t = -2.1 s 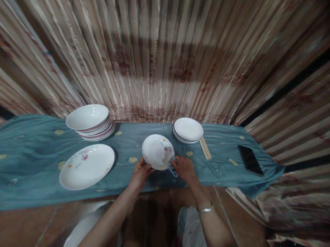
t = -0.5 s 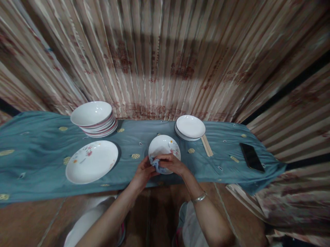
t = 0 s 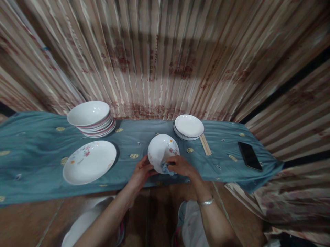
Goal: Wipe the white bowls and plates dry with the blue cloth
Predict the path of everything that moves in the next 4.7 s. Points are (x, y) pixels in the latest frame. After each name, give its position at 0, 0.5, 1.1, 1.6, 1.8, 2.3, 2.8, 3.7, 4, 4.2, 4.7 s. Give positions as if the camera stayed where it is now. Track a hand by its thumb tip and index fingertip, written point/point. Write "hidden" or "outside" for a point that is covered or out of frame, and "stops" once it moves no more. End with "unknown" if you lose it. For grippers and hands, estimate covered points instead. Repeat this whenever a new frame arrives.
white plate with flower pattern: (163, 153) (163, 152) (164, 152) (165, 152) (167, 152) (171, 155) (169, 157) (154, 140) (159, 146) (161, 155) (157, 150)
blue cloth: (167, 169) (165, 168) (163, 150) (161, 166) (159, 156) (159, 146) (177, 144) (160, 155) (171, 150) (174, 150) (171, 148)
left hand: (156, 166)/(156, 155) (156, 164)/(156, 155) (159, 165)/(156, 152) (158, 164)/(157, 153) (160, 164)/(159, 153) (164, 169)/(163, 154) (163, 171)/(161, 154) (156, 159)/(145, 144) (147, 158)/(150, 151) (146, 161)/(150, 154) (149, 159)/(150, 154)
right hand: (169, 167)/(165, 169) (167, 167)/(161, 166) (167, 153)/(160, 145) (164, 167)/(157, 164) (163, 161)/(156, 153) (165, 149)/(158, 142) (179, 144)/(179, 141) (161, 153)/(162, 157) (172, 149)/(173, 152) (176, 148)/(177, 152) (173, 148)/(174, 152)

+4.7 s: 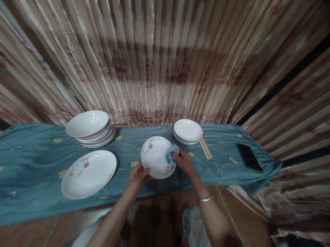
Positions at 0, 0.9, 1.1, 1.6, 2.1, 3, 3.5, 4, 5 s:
white plate with flower pattern: (158, 157) (163, 157) (162, 158) (162, 159) (163, 159) (164, 159) (165, 159) (164, 160) (181, 166)
blue cloth: (172, 154) (169, 163) (169, 160) (161, 150) (150, 162) (170, 164) (155, 162) (169, 168) hidden
left hand: (151, 168)/(152, 162) (157, 166)/(148, 155) (158, 168)/(144, 156) (159, 168)/(146, 157) (156, 168)/(146, 157) (158, 168)/(148, 155) (158, 170)/(148, 155) (156, 169)/(146, 155) (167, 177)/(164, 166)
right hand: (174, 154)/(175, 158) (170, 161)/(171, 162) (173, 159)/(174, 151) (164, 151)/(163, 144) (156, 165)/(149, 160) (174, 164)/(166, 160) (161, 164)/(153, 155) (171, 169)/(165, 166) (191, 152)/(180, 152)

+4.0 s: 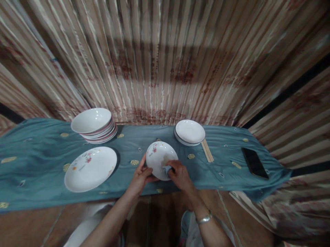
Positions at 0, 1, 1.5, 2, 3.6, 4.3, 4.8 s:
white plate with flower pattern: (162, 161) (177, 168) (166, 152) (167, 151) (189, 133) (190, 131) (191, 130)
blue cloth: (168, 169) hidden hidden (182, 165) (192, 154) (191, 155) (174, 158)
left hand: (154, 169)/(146, 154) (165, 177)/(164, 166) (157, 165)/(153, 153) (159, 163)/(156, 154) (185, 139)/(175, 133) unknown
right hand: (170, 170)/(164, 166) (191, 154)/(180, 153) (170, 161)/(167, 158) (185, 152)/(181, 155) (196, 144)/(190, 147) (194, 147)/(191, 150) (174, 151)/(173, 155)

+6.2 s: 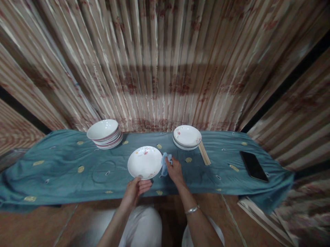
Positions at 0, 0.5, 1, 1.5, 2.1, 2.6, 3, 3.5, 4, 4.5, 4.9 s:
white plate with flower pattern: (145, 163) (161, 161) (165, 156) (158, 159) (156, 159) (161, 163) (160, 165) (162, 163) (167, 166) (165, 168) (161, 167)
blue cloth: (166, 163) (164, 164) (155, 159) (164, 150) (156, 167) (153, 160) (162, 159) (153, 172) (156, 156) (174, 156) (173, 164)
left hand: (142, 177)/(147, 180) (151, 167)/(152, 170) (155, 159)/(156, 157) (152, 165)/(152, 160) (148, 162)/(145, 155) (151, 167)/(150, 157) (151, 165)/(148, 156) (150, 162)/(149, 155) (157, 167)/(157, 159) (156, 168)/(152, 158) (152, 168)/(146, 158)
right hand: (166, 157)/(164, 161) (165, 167)/(167, 158) (157, 167)/(153, 158) (161, 157)/(161, 149) (159, 176)/(153, 171) (155, 165)/(151, 157) (164, 167)/(160, 159) (156, 174)/(152, 171) (160, 160)/(155, 150) (177, 158)/(177, 155) (176, 165)/(178, 166)

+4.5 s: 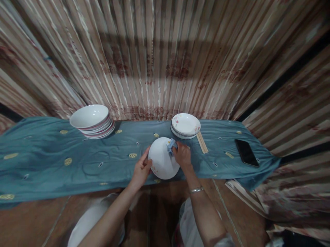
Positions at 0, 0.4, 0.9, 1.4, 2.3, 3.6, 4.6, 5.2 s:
white plate with flower pattern: (164, 158) (159, 156) (160, 155) (161, 164) (150, 153) (152, 156) (149, 152) (153, 157)
blue cloth: (171, 145) (170, 153) (172, 153) (169, 150) (165, 159) (155, 145) (142, 166) (151, 147)
left hand: (155, 159)/(149, 148) (150, 159)/(143, 148) (150, 163)/(151, 153) (147, 164)/(151, 166) (143, 161)/(144, 153) (146, 165)/(142, 151) (140, 158)/(141, 148) (145, 162)/(143, 150)
right hand: (175, 147)/(175, 144) (173, 154)/(176, 155) (176, 153)/(175, 156) (172, 150)/(171, 149) (168, 157)/(169, 161) (157, 154)/(154, 144) (146, 168)/(139, 160) (151, 156)/(150, 143)

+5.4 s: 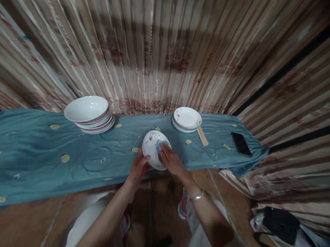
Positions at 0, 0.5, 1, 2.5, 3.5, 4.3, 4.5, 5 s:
white plate with flower pattern: (157, 150) (158, 149) (160, 151) (161, 150) (148, 143) (158, 147) (162, 150) (160, 149)
blue cloth: (160, 146) (154, 161) (153, 146) (154, 141) (162, 150) (164, 141) (160, 137) (149, 151)
left hand: (151, 155)/(147, 144) (151, 153)/(148, 143) (156, 157)/(150, 144) (156, 156)/(150, 143) (143, 152)/(136, 139) (153, 153)/(149, 142) (156, 155)/(152, 143) (152, 153)/(152, 146)
right hand: (161, 153)/(159, 145) (159, 163)/(151, 158) (156, 147)/(150, 141) (159, 148)/(155, 139) (162, 147)/(163, 150) (167, 144)/(166, 138) (161, 143)/(161, 133) (153, 153)/(148, 149)

